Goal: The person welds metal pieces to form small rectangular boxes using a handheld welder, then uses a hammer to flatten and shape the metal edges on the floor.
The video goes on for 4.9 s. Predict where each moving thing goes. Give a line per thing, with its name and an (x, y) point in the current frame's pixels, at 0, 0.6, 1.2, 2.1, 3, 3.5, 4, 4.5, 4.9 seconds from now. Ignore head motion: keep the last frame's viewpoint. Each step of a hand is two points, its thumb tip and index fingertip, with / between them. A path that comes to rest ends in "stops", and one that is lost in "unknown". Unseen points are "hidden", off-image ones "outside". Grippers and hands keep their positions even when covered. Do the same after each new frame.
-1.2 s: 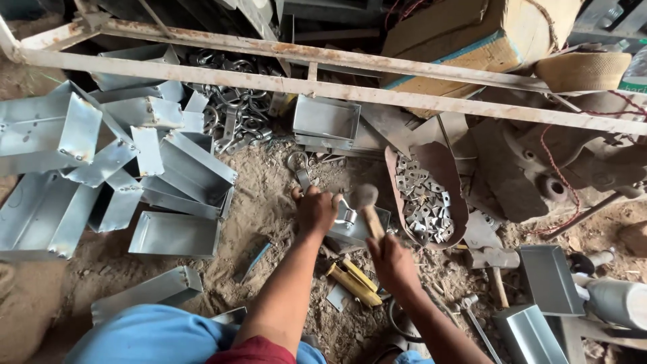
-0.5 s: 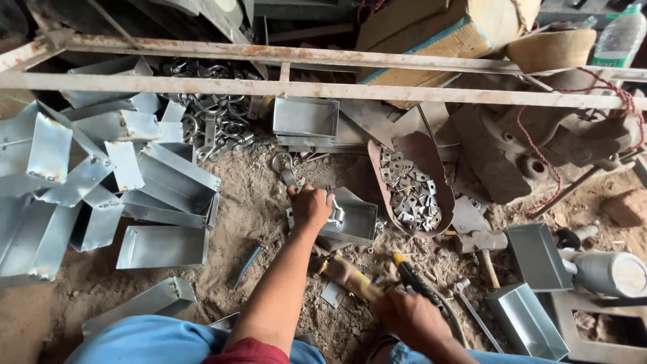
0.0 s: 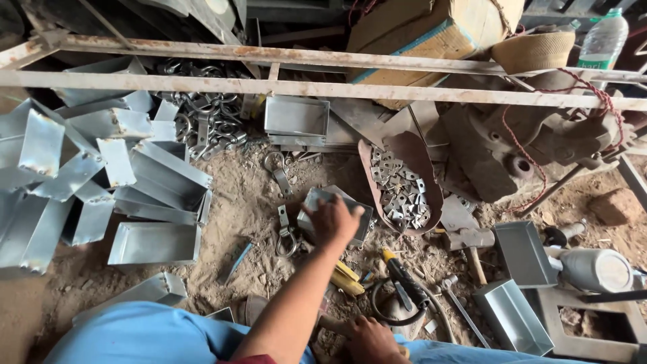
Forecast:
wooden-handled hammer: (334, 324) (343, 330) (354, 338) (362, 328) stops
small rectangular metal box with latch: (335, 214) (346, 213) (311, 204) (299, 215) stops
yellow and black welding electrode holder: (399, 274) (399, 274) (399, 274) (409, 235) (339, 214) stops
left hand: (359, 208)/(338, 206) (369, 245)/(356, 234) (294, 186)/(300, 210) (271, 191)/(279, 202) (266, 190)/(278, 208) (263, 189)/(275, 208) stops
right hand: (349, 343)/(351, 322) (357, 346)/(353, 333) (346, 342)/(364, 333) (421, 260)/(422, 258) (327, 242)/(342, 228) (325, 242)/(339, 232) (323, 245)/(335, 231) stops

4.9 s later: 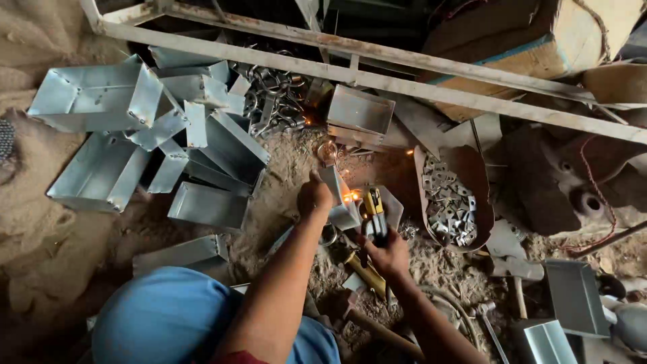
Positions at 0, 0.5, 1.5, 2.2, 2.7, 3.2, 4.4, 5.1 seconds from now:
yellow and black welding electrode holder: (376, 214) (373, 213) (375, 215) (376, 214) (378, 216) (377, 216) (377, 218) (412, 213)
left hand: (313, 171)/(318, 187) (314, 170)/(319, 191) (325, 180)/(317, 175) (314, 168)/(319, 188) (328, 182)/(321, 176) (319, 170)/(322, 188) (322, 186)/(316, 176) (317, 187)/(328, 202)
right hand: (361, 239)/(371, 229) (358, 237)/(371, 229) (361, 237)/(373, 233) (363, 238)/(371, 233) (363, 238)/(372, 236) (363, 237)/(373, 235) (363, 238)/(370, 242) (392, 233)/(397, 238)

